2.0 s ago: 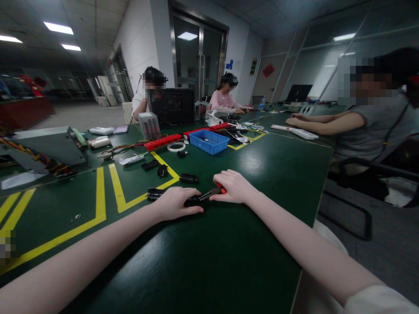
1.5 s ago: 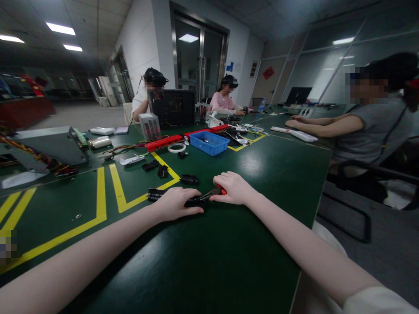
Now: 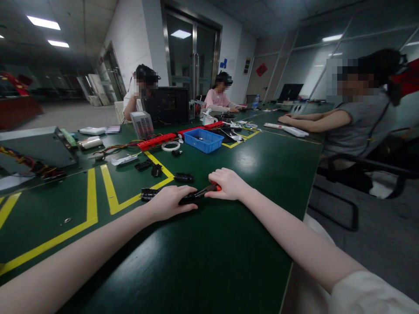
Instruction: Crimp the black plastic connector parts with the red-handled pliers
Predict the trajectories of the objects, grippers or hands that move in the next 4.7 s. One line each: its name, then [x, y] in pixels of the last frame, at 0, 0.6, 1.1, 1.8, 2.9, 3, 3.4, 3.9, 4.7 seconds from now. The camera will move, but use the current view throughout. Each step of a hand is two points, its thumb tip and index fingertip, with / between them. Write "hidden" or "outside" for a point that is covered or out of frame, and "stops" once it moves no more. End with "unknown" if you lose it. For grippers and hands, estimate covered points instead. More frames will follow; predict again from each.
right hand: [204, 195]/[213, 186] [205, 196]/[214, 186] [205, 196]/[214, 186] [203, 193]/[208, 185] [212, 189]/[219, 181] stops

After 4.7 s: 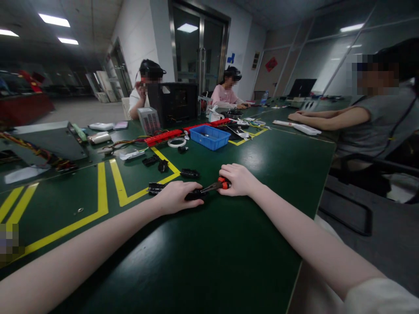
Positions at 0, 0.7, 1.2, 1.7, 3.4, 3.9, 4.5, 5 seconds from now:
red-handled pliers: [219, 185] [219, 182] [213, 190] [208, 193] hidden [211, 197] [217, 196] [227, 185]
black plastic connector: [194, 194] [194, 192] [185, 208] [182, 216] hidden [181, 218] [183, 220] [192, 199]
left hand: [203, 202]/[203, 190] [203, 200]/[202, 189] [195, 218]/[193, 203] [192, 225]/[187, 211] unknown
right hand: [219, 189]/[224, 182] [218, 186]/[223, 181] [212, 193]/[216, 186] [203, 202]/[206, 191] [150, 251]/[152, 223] [216, 202]/[208, 180] [226, 192]/[217, 180] [233, 184]/[228, 174]

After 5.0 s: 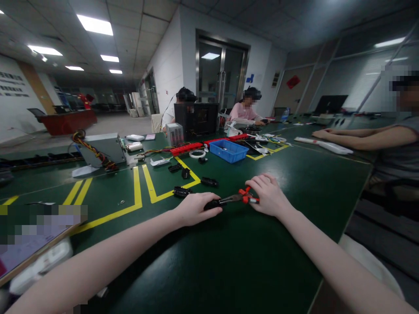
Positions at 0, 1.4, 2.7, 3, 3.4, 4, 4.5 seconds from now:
left hand: [221, 210]/[221, 202] [221, 215]/[223, 201] [222, 215]/[224, 207] [222, 216]/[224, 207] [222, 215]/[224, 206] [220, 216]/[223, 202] [222, 216]/[222, 211]
right hand: [250, 195]/[245, 186] [250, 205]/[249, 195] [244, 213]/[248, 195] stops

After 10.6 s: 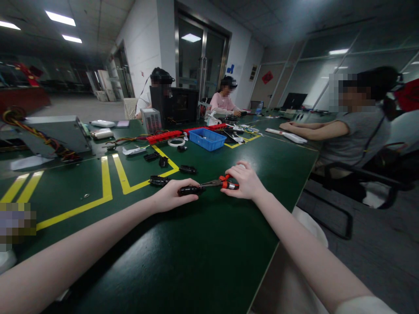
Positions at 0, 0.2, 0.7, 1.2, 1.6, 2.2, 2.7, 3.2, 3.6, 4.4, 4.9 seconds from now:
left hand: [197, 197]/[201, 188] [198, 197]/[201, 188] [197, 196]/[201, 189] [197, 195]/[200, 189] [197, 194]/[199, 189] [196, 192]/[200, 184] [194, 193]/[201, 182] [194, 192]/[200, 184] [194, 192]/[201, 183] [194, 194]/[201, 178] [197, 201]/[200, 187]

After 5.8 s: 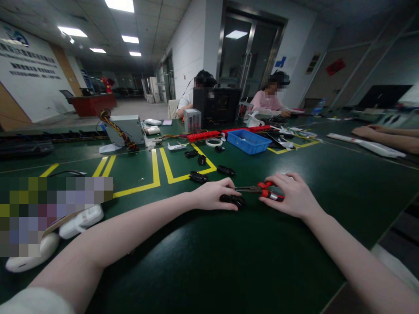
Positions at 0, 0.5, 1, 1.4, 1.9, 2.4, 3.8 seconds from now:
left hand: [236, 209]/[241, 196] [230, 202]/[243, 194] [236, 207]/[236, 196] stops

